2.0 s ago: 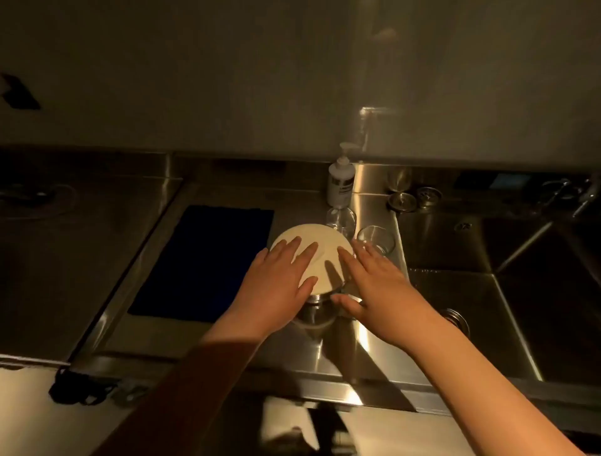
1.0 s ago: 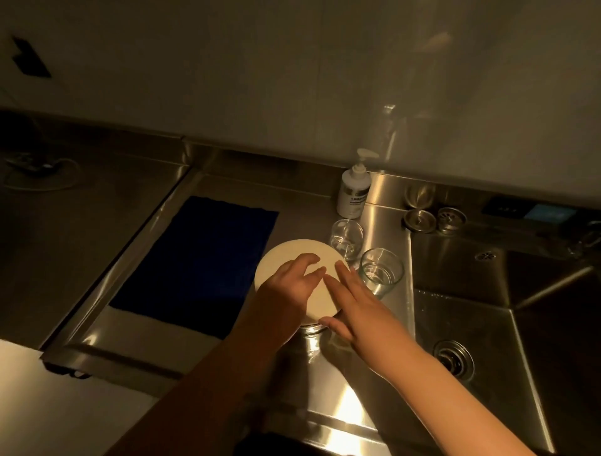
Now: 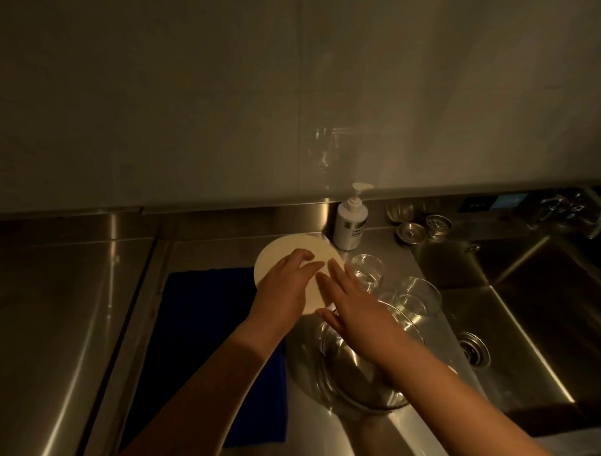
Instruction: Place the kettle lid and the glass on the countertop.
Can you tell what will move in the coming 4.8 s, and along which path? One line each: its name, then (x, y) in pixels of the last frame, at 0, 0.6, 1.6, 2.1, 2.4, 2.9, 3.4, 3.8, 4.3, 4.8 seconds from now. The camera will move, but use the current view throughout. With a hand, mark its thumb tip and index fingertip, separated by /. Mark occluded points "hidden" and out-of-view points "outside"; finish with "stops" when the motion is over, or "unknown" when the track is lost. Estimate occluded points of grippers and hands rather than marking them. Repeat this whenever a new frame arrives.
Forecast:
round cream kettle lid: (299, 274) (294, 262) (300, 270) stops
clear drinking glass: (365, 273) (365, 273) (365, 273) (365, 273) (365, 273) (365, 273) (366, 281) (364, 281) (363, 270) (287, 285)
clear drinking glass: (416, 299) (416, 299) (416, 299) (416, 299) (416, 299) (416, 299) (415, 298) (415, 300) (415, 280) (344, 266)
left hand: (303, 280)/(320, 254) (304, 272)/(312, 251) (317, 272)/(321, 248) (365, 276)/(381, 251) (385, 284)/(394, 257) (377, 287)/(386, 271) (371, 280)/(396, 257) (361, 289)/(387, 263) (364, 270)/(384, 250) (284, 298)/(303, 256)
right hand: (317, 307)/(317, 266) (311, 277)/(315, 243) (324, 280)/(333, 262) (373, 282)/(379, 256) (401, 303)/(403, 272) (404, 305)/(403, 272) (410, 314)/(405, 274) (408, 317)/(401, 275) (409, 297)/(399, 256) (341, 287)/(319, 243)

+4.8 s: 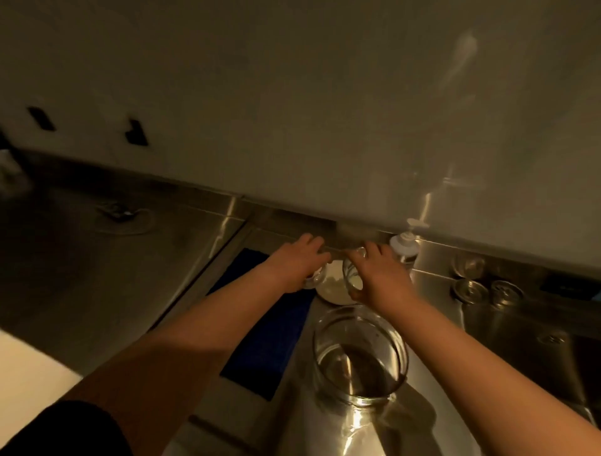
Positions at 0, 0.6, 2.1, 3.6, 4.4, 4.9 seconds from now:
clear drinking glass: (311, 274) (216, 306) (209, 316) (210, 317) (214, 306) (217, 308)
clear drinking glass: (358, 273) (251, 305) (239, 328) (245, 324) (244, 308) (255, 307)
left hand: (302, 278)/(328, 253) (206, 311)/(234, 287) (198, 329)/(222, 308) (207, 330)/(229, 303) (217, 322)/(234, 286) (221, 324)/(237, 284)
right hand: (348, 287)/(342, 245) (247, 322)/(242, 282) (232, 345)/(247, 310) (235, 335)/(245, 301) (233, 320)/(243, 288) (244, 315)/(254, 285)

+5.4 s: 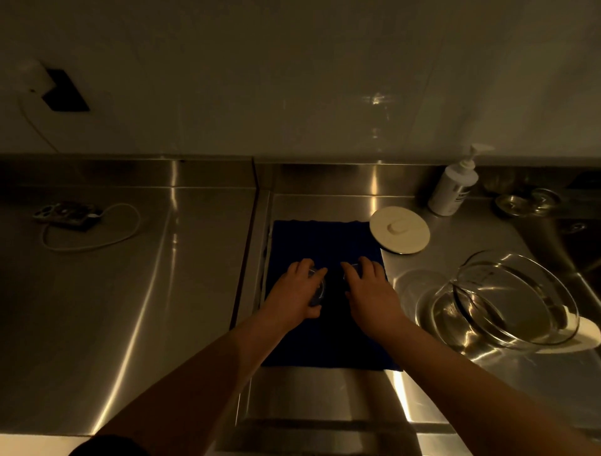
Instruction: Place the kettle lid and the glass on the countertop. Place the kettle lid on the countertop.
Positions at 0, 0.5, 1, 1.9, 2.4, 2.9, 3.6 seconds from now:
glass kettle with cream handle and base: (503, 307) (503, 307) (503, 307) (503, 307) (503, 307) (507, 309) (481, 313)
clear drinking glass: (309, 287) (311, 233) (302, 229) stops
clear drinking glass: (355, 278) (352, 226) stops
left hand: (319, 305)/(325, 262) (321, 246)/(321, 214) (317, 240)/(314, 209) (522, 328)/(532, 277) (535, 344)/(540, 305) (533, 344)/(545, 307) (479, 334)/(505, 294)
right hand: (347, 292)/(344, 255) (345, 236)/(344, 205) (347, 237)/(344, 206) (528, 323)/(527, 279) (546, 343)/(528, 310) (581, 355)/(554, 306) (529, 340)/(505, 290)

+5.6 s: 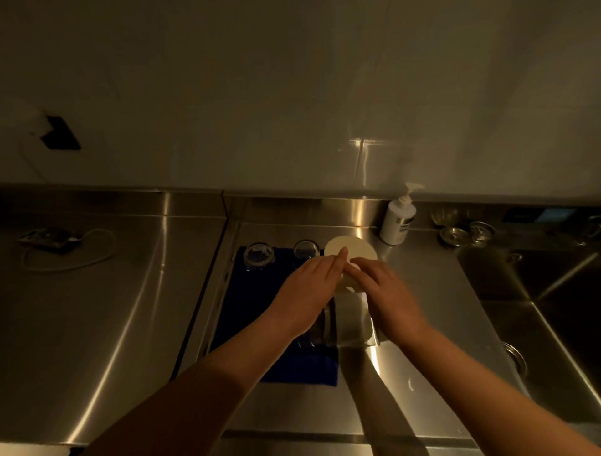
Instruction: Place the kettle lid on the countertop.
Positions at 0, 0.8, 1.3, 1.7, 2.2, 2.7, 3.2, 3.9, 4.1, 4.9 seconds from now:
round cream kettle lid: (351, 256) (351, 256) (351, 256) (351, 256) (351, 256) (350, 256) (366, 255) (328, 249) (213, 298) outside
glass kettle with cream handle and base: (338, 313) (297, 300) (281, 303) (285, 299) stops
left hand: (326, 293)/(345, 247) (272, 296)/(287, 259) (261, 303)/(278, 267) (316, 289)/(322, 258) (363, 266)/(362, 237) (360, 269)/(357, 241) (370, 264)/(367, 238) (326, 263)/(340, 222) (217, 301)/(220, 254) outside
right hand: (360, 303)/(345, 263) (273, 298)/(282, 263) (259, 314)/(270, 277) (306, 309)/(317, 272) (370, 270)/(379, 245) (364, 270)/(367, 249) (371, 257)/(369, 241) (332, 273)/(332, 242) (221, 324)/(211, 289) outside

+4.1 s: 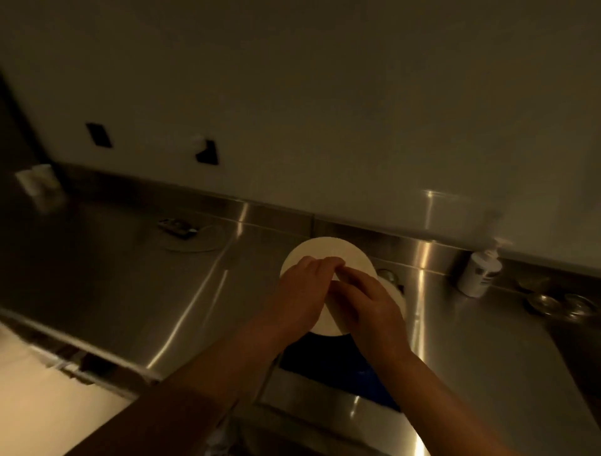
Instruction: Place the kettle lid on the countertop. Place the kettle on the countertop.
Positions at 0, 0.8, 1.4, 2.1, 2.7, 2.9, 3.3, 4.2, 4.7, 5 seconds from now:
round cream kettle lid: (329, 285) outside outside outside outside outside outside hidden hidden hidden
left hand: (328, 290)/(340, 253) outside outside outside outside outside (33, 268)/(46, 254) (239, 341)/(251, 319) (319, 312)/(320, 279) (330, 307)/(332, 275)
right hand: (331, 307)/(330, 277) outside outside outside outside outside (47, 265)/(59, 257) (255, 348)/(262, 338) (319, 339)/(314, 316) (330, 316)/(324, 303)

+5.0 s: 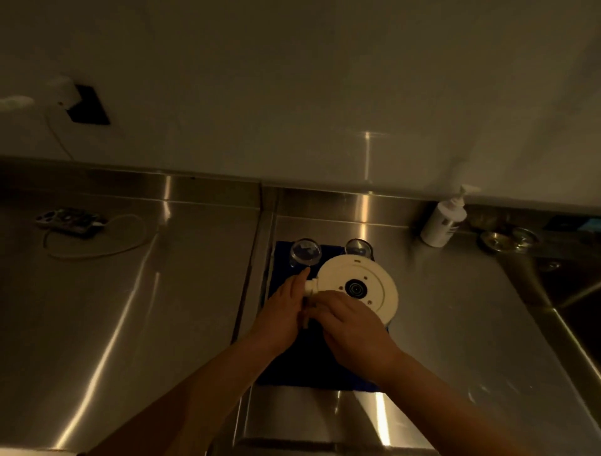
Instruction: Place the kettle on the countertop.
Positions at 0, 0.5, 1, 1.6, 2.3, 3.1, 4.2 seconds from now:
glass kettle with cream handle and base: (351, 301) (358, 301) (342, 301) (357, 306) (352, 301) (318, 310) (166, 298)
left hand: (310, 304)/(306, 265) (310, 289)/(310, 265) (338, 279)/(345, 250) (357, 276)/(348, 249) (364, 268)/(367, 243) (334, 299)/(319, 257) (180, 312)/(178, 299)
right hand: (318, 326)/(306, 309) (332, 320)/(331, 273) (347, 307)/(355, 260) (372, 296)/(364, 253) (378, 289)/(369, 248) (355, 328)/(342, 285) (202, 311)/(178, 277)

